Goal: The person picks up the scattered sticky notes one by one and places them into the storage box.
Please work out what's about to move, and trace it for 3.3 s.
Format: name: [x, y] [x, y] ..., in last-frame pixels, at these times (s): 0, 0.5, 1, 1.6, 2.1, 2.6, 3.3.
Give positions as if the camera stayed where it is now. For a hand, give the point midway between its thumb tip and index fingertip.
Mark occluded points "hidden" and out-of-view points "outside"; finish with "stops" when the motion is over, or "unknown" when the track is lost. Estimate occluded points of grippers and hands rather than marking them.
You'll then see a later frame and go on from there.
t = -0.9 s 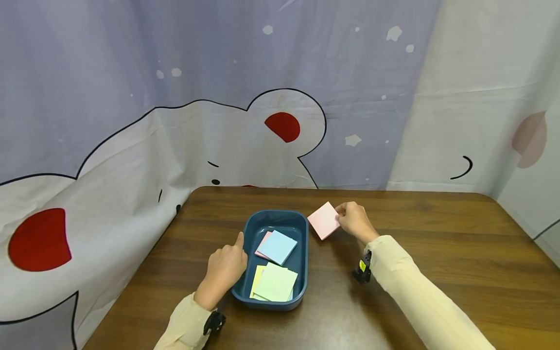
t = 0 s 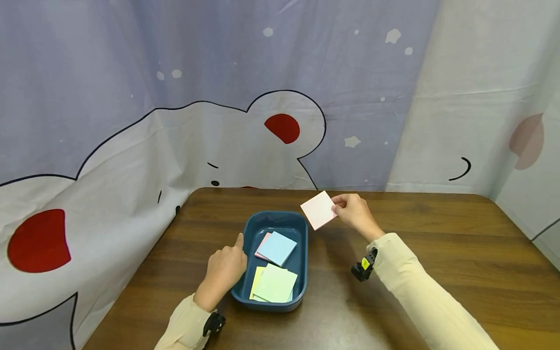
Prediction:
light pink sticky note pad: [319, 210] [302, 218] [282, 228] [273, 239] [274, 242] stops
right hand: [332, 204] [313, 211] [293, 221] [284, 228] [284, 231] [285, 235] [286, 240]

